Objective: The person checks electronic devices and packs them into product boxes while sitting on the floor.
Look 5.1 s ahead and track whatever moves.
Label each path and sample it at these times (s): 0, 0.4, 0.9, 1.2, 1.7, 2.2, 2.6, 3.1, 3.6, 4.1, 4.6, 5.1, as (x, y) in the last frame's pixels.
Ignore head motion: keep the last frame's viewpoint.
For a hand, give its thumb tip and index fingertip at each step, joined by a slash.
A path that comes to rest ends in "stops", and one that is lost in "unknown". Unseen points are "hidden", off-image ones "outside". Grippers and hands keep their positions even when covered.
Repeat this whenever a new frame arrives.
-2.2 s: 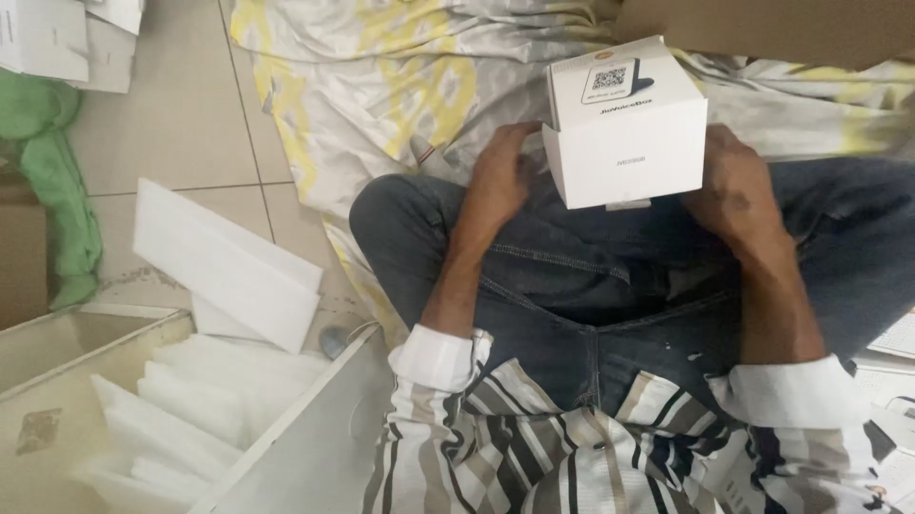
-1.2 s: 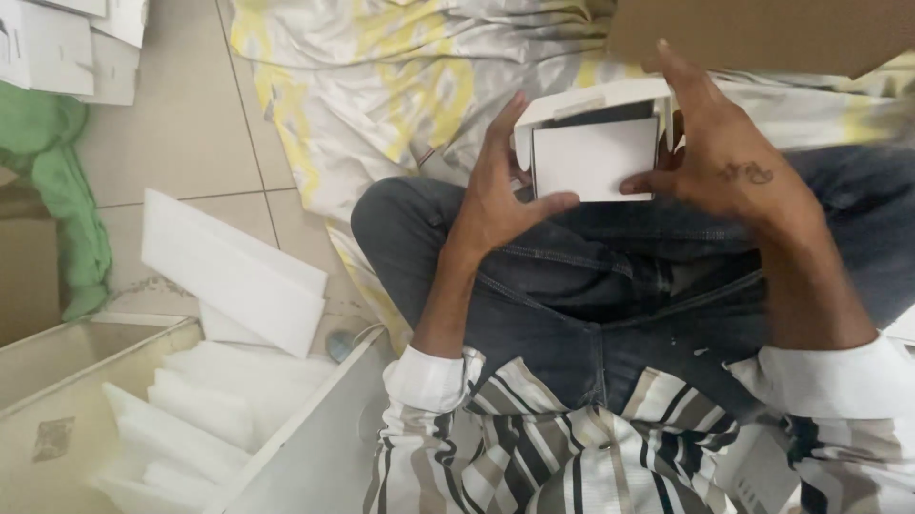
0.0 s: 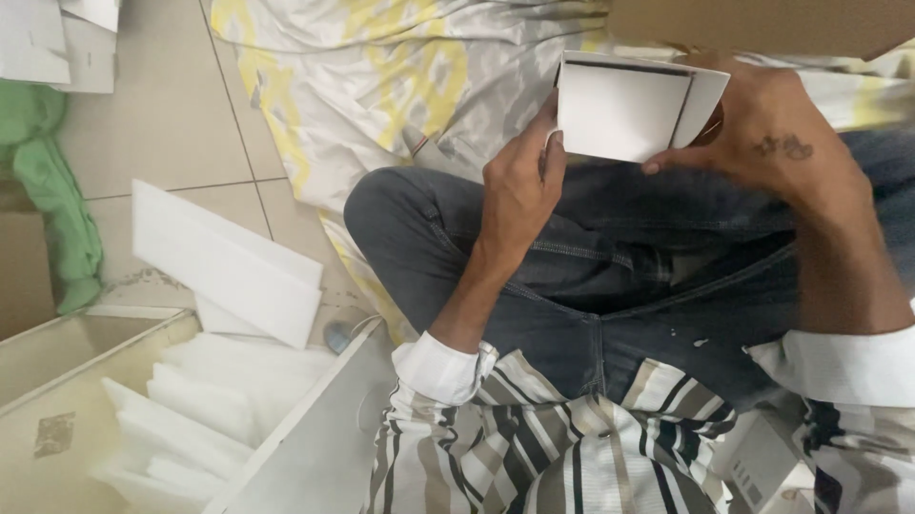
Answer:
white JioVoiceBox product box: (636, 109) (631, 120) (635, 118) (573, 138) (120, 130) (25, 132) stops
white JioVoiceBox product box: hidden hidden hidden hidden hidden hidden hidden outside outside (487, 138) (501, 152) (523, 131)
left hand: (557, 139)/(553, 98) (546, 143)/(545, 109) (551, 131)/(555, 96) (542, 130)/(530, 102) (210, 154)/(140, 141) (192, 138)/(155, 141) (607, 121)/(623, 78) outside (787, 375)/(799, 288) (446, 148)/(448, 121) (455, 102)/(471, 61) (463, 214)/(456, 134)
right hand: (654, 176)/(687, 102) (651, 180)/(674, 70) (653, 205)/(669, 87) (621, 194)/(607, 115) (251, 118)/(157, 92) (271, 191)/(231, 146) (663, 218)/(710, 172) outside outside (516, 157)/(559, 149) (506, 215)/(511, 190) (509, 231)/(503, 175)

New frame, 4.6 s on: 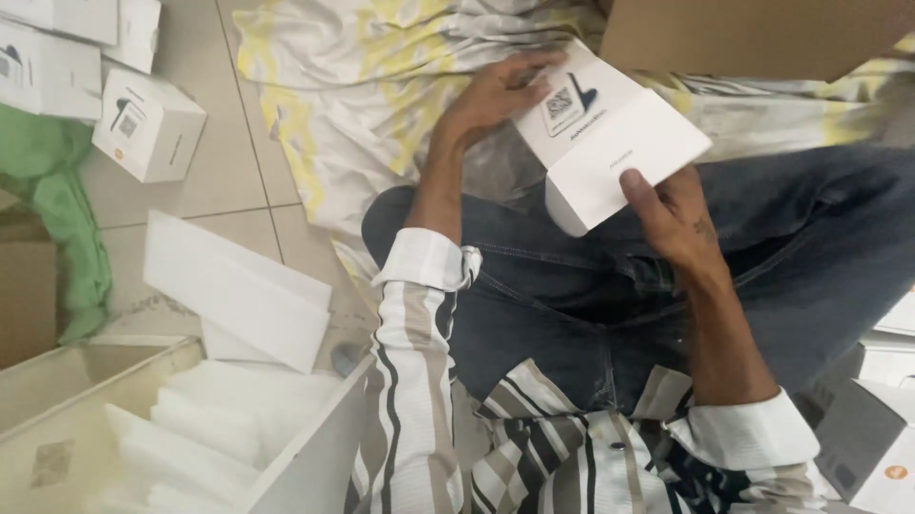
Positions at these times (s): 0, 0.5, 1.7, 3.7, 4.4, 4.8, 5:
white JioVoiceBox product box: (603, 131) (626, 109) (575, 115) (608, 113) (571, 133) (568, 132) (559, 139)
left hand: (550, 94)/(562, 60) (571, 189)/(587, 102) (537, 113)/(527, 76) (572, 134)/(525, 83) (542, 145)/(458, 109) (537, 126)/(511, 107) (526, 104)/(511, 97)
right hand: (627, 178)/(621, 161) (601, 213)/(590, 162) (564, 120)/(604, 109) outside (596, 111)/(583, 72) (592, 135)/(588, 77) (591, 151)/(587, 93)

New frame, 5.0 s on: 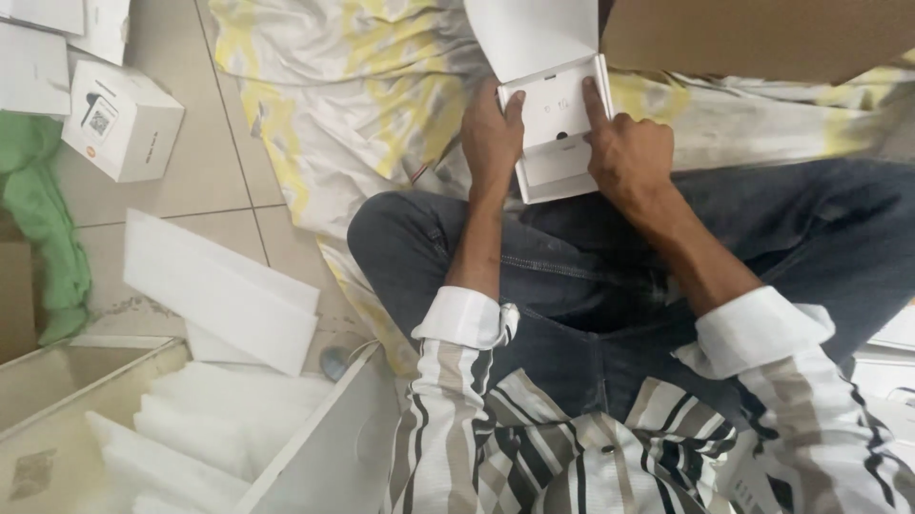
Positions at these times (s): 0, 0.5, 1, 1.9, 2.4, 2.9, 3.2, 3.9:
white JioVoiceBox product box: (558, 128) (554, 135) (555, 129) (559, 134) (562, 164) (567, 154) (580, 113) (581, 116)
left hand: (524, 90)/(509, 80) (508, 113)/(480, 84) (505, 153)/(504, 140) (495, 138)/(495, 73) (480, 162)/(516, 106) (502, 127)/(522, 102) (445, 97)/(489, 56) (509, 158)/(510, 82)
right hand: (590, 142)/(589, 80) (622, 83)/outside (592, 121)/(616, 50) (588, 127)/(615, 80) (617, 261)/(597, 123) (602, 215)/(613, 125) (631, 91)/(667, 51) (625, 135)/(650, 81)

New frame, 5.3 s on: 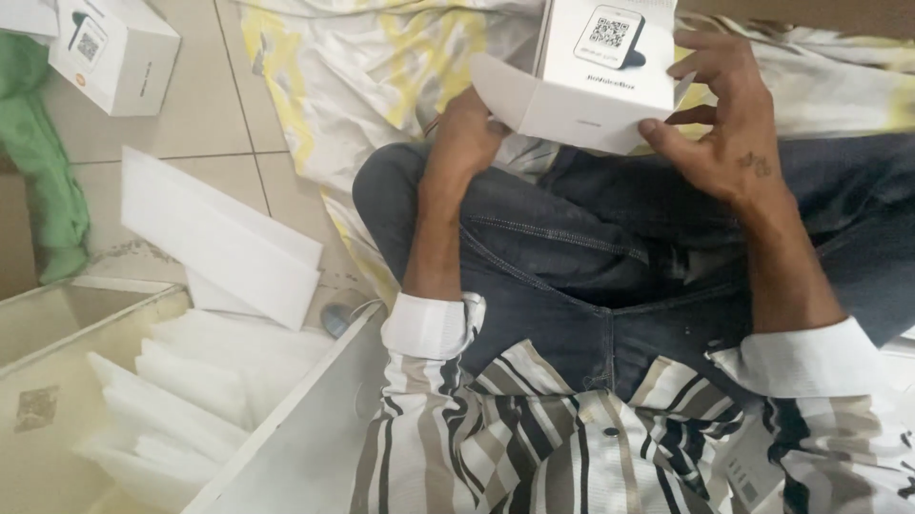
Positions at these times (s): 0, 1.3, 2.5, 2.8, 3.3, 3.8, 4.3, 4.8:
white JioVoiceBox product box: (598, 74) (630, 94) (636, 121) (632, 123) (295, 73) (155, 132) stops
left hand: (502, 102)/(500, 72) (570, 143)/(546, 90) (573, 126)/(561, 87) (569, 133)/(558, 89) (318, 131)/(227, 92) (232, 181)/(197, 186) (733, 226)/(761, 194) outside
right hand: (643, 122)/(676, 66) (666, 159)/(699, 52) (655, 200)/(661, 96) (649, 197)/(666, 96) (365, 128)/(332, 28) (244, 161)/(198, 105) (726, 221)/(768, 202) outside

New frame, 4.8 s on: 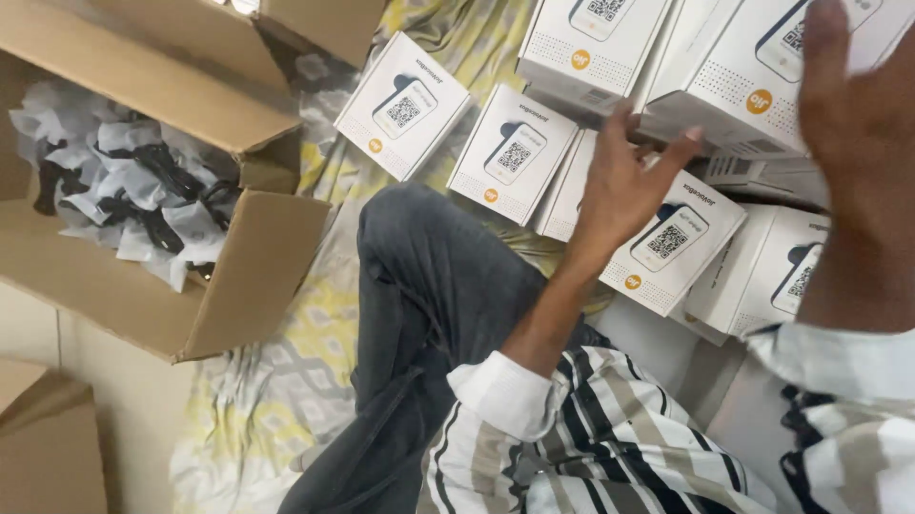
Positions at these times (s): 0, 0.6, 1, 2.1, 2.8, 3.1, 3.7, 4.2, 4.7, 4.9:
white JioVoiceBox product box: (765, 71) (496, 273) (355, 363) (396, 332) (371, 351) (356, 349) (352, 369) (360, 353) (376, 322) (377, 324)
black device in translucent wrap: hidden hidden hidden hidden hidden hidden (358, 368) (383, 305) (377, 298) (374, 309)
left hand: (692, 137)/(624, 105) (437, 353)/(429, 305) (330, 384)/(317, 366) (345, 338)/(335, 320) (342, 369)/(310, 345) (388, 387)/(264, 439) (279, 402)/(287, 399) (299, 447)/(291, 460) (352, 373)/(324, 368) (356, 368)/(326, 361)
right hand: (795, 68)/(843, 19) (570, 285)/(548, 211) (373, 335)/(372, 298) (409, 343)/(412, 325) (356, 358)/(317, 361) (379, 344)/(336, 341) (380, 365)/(373, 352) (374, 314)/(368, 282) (386, 311)/(378, 281) (367, 325)/(377, 293)

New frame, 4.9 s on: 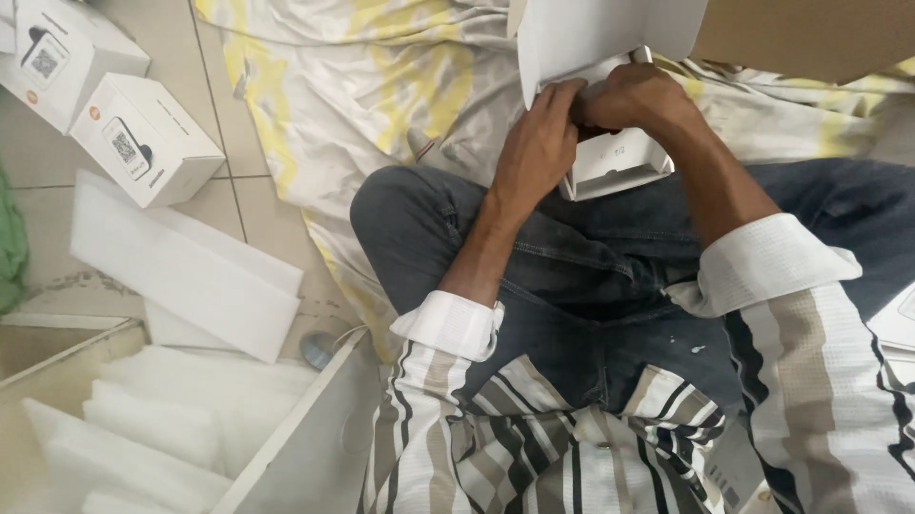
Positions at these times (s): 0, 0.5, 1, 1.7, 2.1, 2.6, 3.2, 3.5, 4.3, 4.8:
white JioVoiceBox product box: (612, 128) (613, 132) (620, 99) (620, 99) (620, 99) (621, 127) (635, 103) (617, 89) (608, 105) (614, 96)
black device in translucent wrap: (589, 111) (607, 111) (763, 199) outside outside hidden hidden hidden hidden hidden
left hand: (571, 124)/(581, 81) (587, 127)/(584, 70) (728, 212)/(750, 178) outside outside (537, 60)/outside (587, 128)/(554, 56) (576, 99)/(541, 38) (575, 125)/(539, 56) (559, 122)/(540, 89)
right hand: (575, 110)/(602, 107) (597, 96)/(630, 62) (736, 224)/(761, 159) unknown

